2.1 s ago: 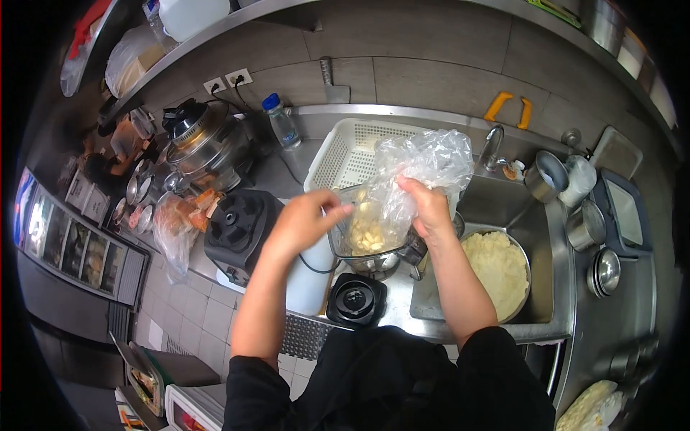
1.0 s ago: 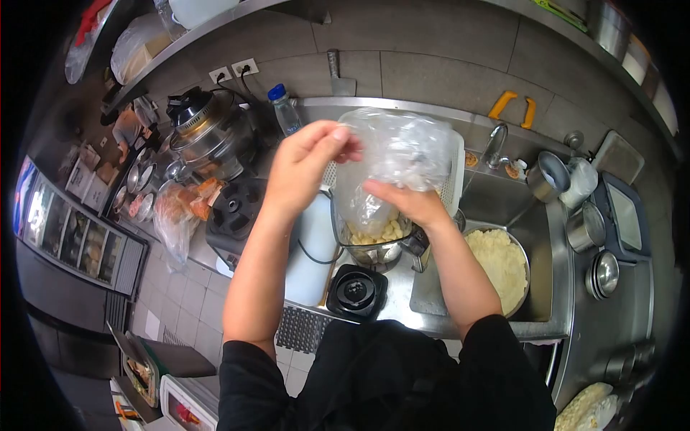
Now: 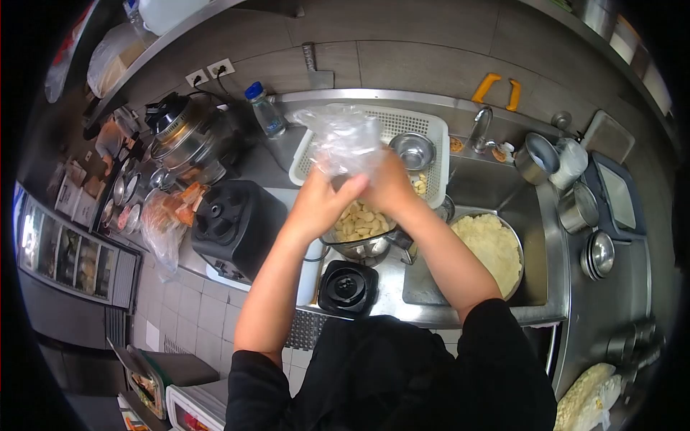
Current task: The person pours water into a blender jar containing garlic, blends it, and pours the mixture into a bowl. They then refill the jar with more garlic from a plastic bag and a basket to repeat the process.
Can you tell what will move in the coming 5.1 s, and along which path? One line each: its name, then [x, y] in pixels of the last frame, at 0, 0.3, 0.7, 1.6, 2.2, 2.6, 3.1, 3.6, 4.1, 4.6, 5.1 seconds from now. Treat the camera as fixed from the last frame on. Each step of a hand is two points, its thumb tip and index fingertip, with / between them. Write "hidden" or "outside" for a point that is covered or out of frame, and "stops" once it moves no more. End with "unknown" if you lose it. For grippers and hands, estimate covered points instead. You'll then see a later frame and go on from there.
clear plastic bag: [345, 142] [282, 168] [256, 237] [259, 389] [262, 428] [239, 430] [206, 429] outside hidden hidden hidden
left hand: [356, 168]/[345, 140] [267, 170]/[260, 147] [245, 238]/[230, 220] [252, 396]/[244, 388] outside/[250, 426] [234, 426]/[229, 418] outside/[200, 430] outside [217, 426]/[215, 425] [211, 388]/[210, 387] [256, 330]/[257, 328]
right hand: [351, 170]/[351, 149] [404, 131]/[398, 121] [411, 156]/[403, 156] [371, 175]/[354, 158] [229, 396]/[229, 394] outside/[220, 429] outside/[204, 430] [208, 407]/[211, 402] [250, 388]/[254, 382] [317, 372]/[321, 368] [327, 360]/[330, 354]

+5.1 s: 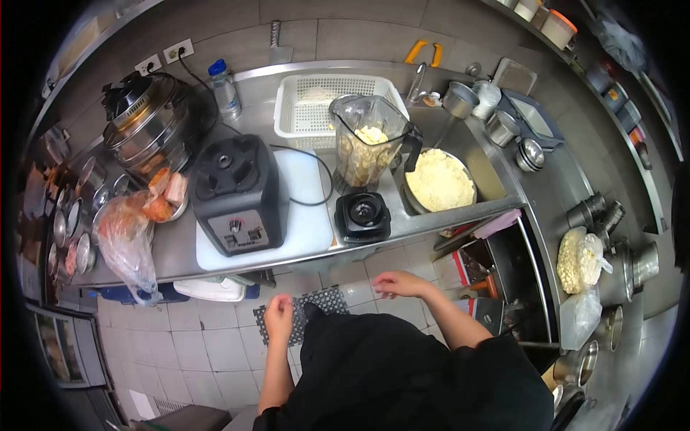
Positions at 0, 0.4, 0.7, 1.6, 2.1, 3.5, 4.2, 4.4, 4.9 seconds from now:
small steel bowl: hidden [350, 106] [350, 106] [303, 86] [291, 87] [319, 104] stops
handful of peeled garlic cloves: hidden hidden [377, 119] [377, 119] [377, 119] [377, 119] [353, 124] [352, 107] [328, 98]
left hand: [288, 299]/[286, 297] [312, 147]/[312, 145] [335, 96]/[332, 93] [311, 97]/[304, 97] [300, 99]/[294, 102] [355, 135]/[347, 121] [353, 131]/[349, 127] [352, 114]/[348, 111] [345, 119]/[342, 110]
right hand: [379, 285]/[375, 284] [447, 184]/[441, 182] [444, 126]/[439, 123] [357, 101]/[353, 97] [305, 130]/[297, 126] [391, 131]/[366, 114] [349, 128]/[344, 127] [347, 111]/[342, 111] [361, 114]/[352, 110]

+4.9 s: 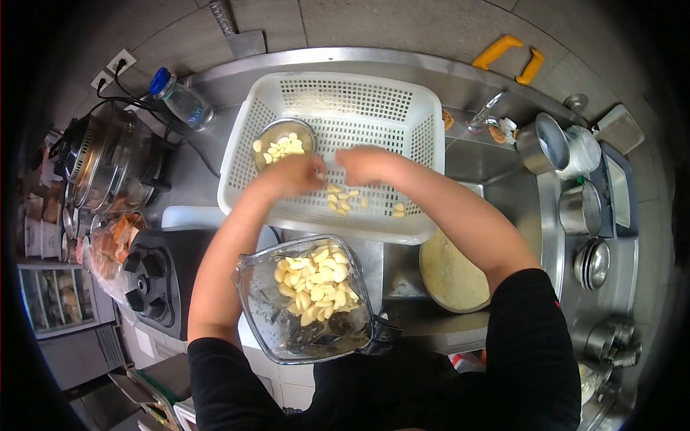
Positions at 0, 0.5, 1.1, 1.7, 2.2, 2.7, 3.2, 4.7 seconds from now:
small steel bowl: [284, 145] [284, 145] [284, 145] [284, 145] [284, 145] [284, 145] [289, 150] [504, 296]
left hand: [317, 192]/[323, 162] [335, 204]/[336, 181] [288, 156]/[283, 142] [338, 210]/[340, 181] [335, 199]/[335, 190] [288, 144]/[284, 136] [269, 158]/[269, 168] [191, 360]/[209, 354]
right hand: [351, 180]/[343, 161] [336, 198]/[337, 183] [307, 143]/[306, 132] [384, 208]/[382, 197] [333, 206]/[336, 193] [298, 152]/[299, 142] [342, 198]/[338, 195] [499, 334]/[497, 322]

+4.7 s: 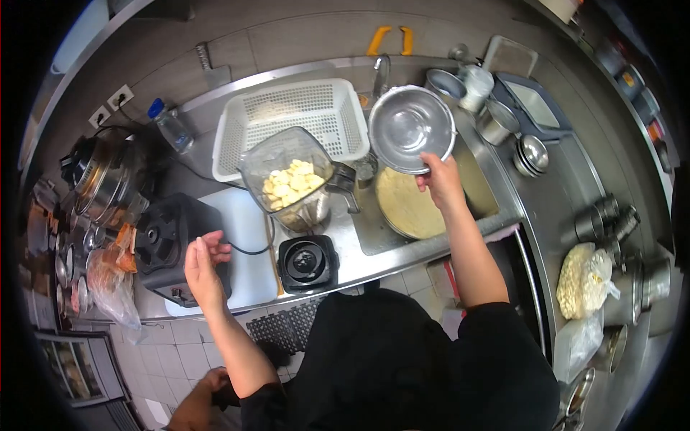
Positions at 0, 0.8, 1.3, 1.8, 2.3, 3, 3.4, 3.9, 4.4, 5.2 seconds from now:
small steel bowl: [411, 129] [456, 156] [527, 191] [532, 193] stops
small steel pot: [365, 167] [365, 167] [365, 167] [365, 167] [368, 164] [372, 138] [401, 119] [401, 111] [346, 111] [334, 106]
left hand: [199, 237]/[215, 237] [376, 228]/[377, 233] [386, 218]/[386, 225] [381, 228]/[380, 234] [382, 340]/[382, 350] [365, 344]/[370, 351] [348, 339]/[352, 347] [332, 335]/[337, 341] [331, 342]/[336, 348] [326, 344]/[331, 349]
right hand: [424, 151]/[422, 151] [471, 162]/[470, 161] [536, 201]/[528, 206] [465, 148]/[465, 144] [370, 158]/[374, 155] [385, 129]/[386, 130] [419, 109]/[420, 112] [428, 84]/[430, 90] [379, 62]/[386, 71] [355, 49]/[365, 48]

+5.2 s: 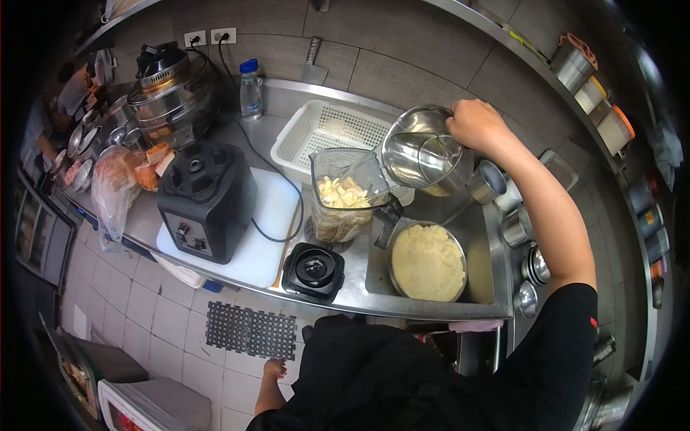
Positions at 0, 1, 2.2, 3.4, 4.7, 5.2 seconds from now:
clear blender jar with black handle: [345, 195] [345, 195] [345, 195] [360, 144] [163, 98] [172, 103]
small steel pot: [427, 149] [437, 155] [392, 216] hidden hidden hidden
left hand: [283, 355]/[285, 362] [285, 356]/[287, 363] [267, 301]/[274, 312] [302, 75]/[330, 81] [132, 34]/[162, 36] [143, 45]/[170, 43]
right hand: [455, 116]/[461, 119] [468, 133]/[468, 139] [402, 213]/[401, 216] [390, 172]/[408, 168] [138, 79]/[162, 81] [141, 90]/[168, 91]

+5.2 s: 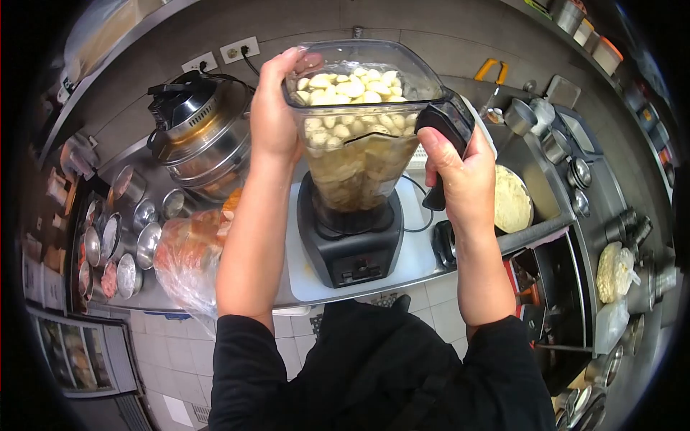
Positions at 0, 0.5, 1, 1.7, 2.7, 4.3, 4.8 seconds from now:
clear blender jar with black handle: [354, 133] [353, 153] stops
black blender lid: [445, 245] [445, 245] [455, 238] [467, 6] [354, 50] [350, 58] [356, 53]
left hand: [278, 49]/[308, 49] [256, 86]/[253, 62] [466, 235]/[447, 230] outside outside/[371, 9] [408, 6]/[401, 20] [409, 9]/[392, 21]
right hand: [422, 126]/[431, 123] [487, 191]/[477, 181] [482, 235]/[483, 231] [566, 6]/[533, 7] [449, 17]/[440, 39] [379, 268]/[373, 279] [376, 271]/[372, 279]

